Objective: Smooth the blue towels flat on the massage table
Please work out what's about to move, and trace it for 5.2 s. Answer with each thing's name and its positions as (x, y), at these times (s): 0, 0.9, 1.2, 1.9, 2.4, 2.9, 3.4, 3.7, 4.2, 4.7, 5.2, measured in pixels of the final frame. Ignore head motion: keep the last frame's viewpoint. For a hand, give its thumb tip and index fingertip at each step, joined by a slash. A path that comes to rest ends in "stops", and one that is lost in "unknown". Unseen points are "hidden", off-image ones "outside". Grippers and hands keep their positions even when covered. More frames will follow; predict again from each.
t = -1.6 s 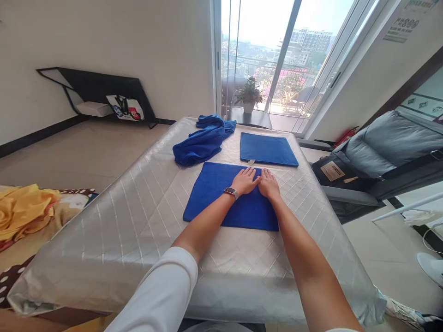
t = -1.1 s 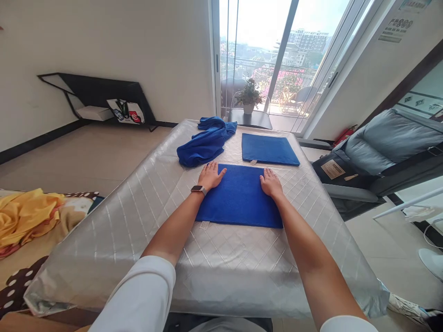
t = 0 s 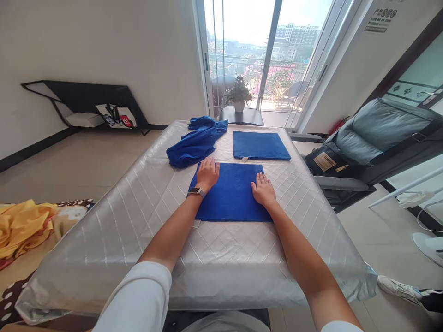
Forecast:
left hand: (219, 163)/(216, 157) (214, 183)/(207, 174) unknown

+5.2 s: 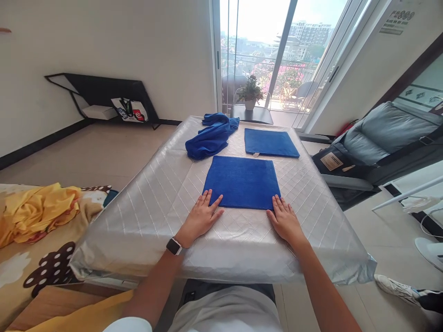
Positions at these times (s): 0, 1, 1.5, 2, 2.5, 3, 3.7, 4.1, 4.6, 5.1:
left hand: (222, 211)/(222, 196) (262, 198)/(256, 183) (256, 185)/(251, 174) (219, 173)/(211, 166) (219, 173)/(212, 165) (225, 172)/(218, 164) (251, 173)/(245, 166) (222, 171)/(214, 164) stops
right hand: (269, 210)/(273, 198) (263, 186)/(268, 178) (263, 186)/(268, 178) (264, 186)/(267, 178) (264, 175)/(269, 169) (264, 175)/(268, 169) (264, 176)/(268, 169) (265, 176)/(269, 169) (265, 167)/(268, 161) unknown

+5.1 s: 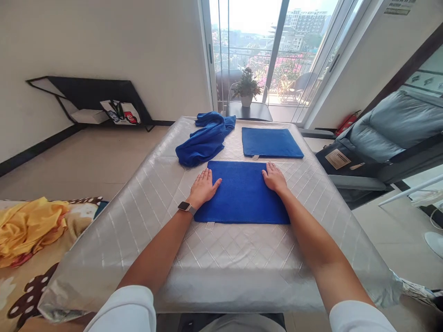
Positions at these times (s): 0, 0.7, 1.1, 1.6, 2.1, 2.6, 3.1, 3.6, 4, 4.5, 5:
left hand: (220, 180)/(210, 171) (269, 172)/(265, 166) (228, 167)/(219, 161) (221, 168)/(213, 160) (221, 168)/(213, 161) (221, 165)/(210, 161) (275, 180)/(271, 172) (227, 181)/(219, 171) (223, 183)/(213, 173) (223, 183)/(212, 174) (250, 196)/(245, 181)

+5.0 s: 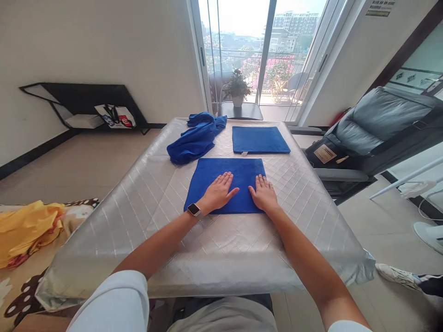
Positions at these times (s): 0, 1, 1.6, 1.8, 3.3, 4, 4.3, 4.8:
left hand: (237, 188)/(233, 175) (212, 190)/(206, 179) (211, 190)/(205, 178) (230, 199)/(227, 183) (207, 210)/(205, 194) (255, 199)/(254, 184) (255, 185)/(249, 174) (211, 181)/(203, 172)
right hand: (250, 186)/(257, 177) (251, 186)/(257, 176) (253, 202)/(260, 189) (253, 201)/(259, 189) (250, 179)/(257, 170) stops

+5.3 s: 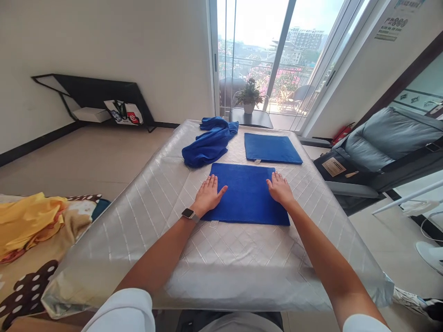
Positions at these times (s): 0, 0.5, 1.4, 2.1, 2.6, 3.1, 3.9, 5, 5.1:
left hand: (226, 188)/(216, 177) (224, 187)/(215, 177) (249, 173)/(242, 166) (225, 170)/(216, 163) (225, 170)/(216, 164) (263, 178)/(260, 171) (229, 183)/(218, 174) (264, 199)/(261, 184) (276, 200)/(273, 187)
right hand: (268, 181)/(273, 174) (265, 175)/(269, 169) (265, 175)/(269, 168) (265, 175)/(269, 168) (267, 185)/(272, 177) (267, 185)/(271, 177) (267, 184)/(271, 177) (265, 192)/(269, 183) (266, 193)/(269, 183)

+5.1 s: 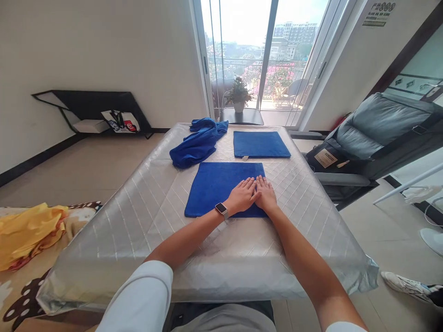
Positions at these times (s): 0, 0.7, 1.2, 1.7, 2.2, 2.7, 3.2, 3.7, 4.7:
left hand: (260, 194)/(259, 181) (211, 188)/(204, 179) (212, 188)/(204, 179) (246, 215)/(247, 196) (218, 209)/(215, 193) unknown
right hand: (253, 188)/(256, 178) (252, 186)/(258, 178) (256, 199)/(261, 188) (254, 206)/(260, 194) (255, 206)/(259, 194) (256, 206)/(260, 194) (253, 185)/(257, 177) stops

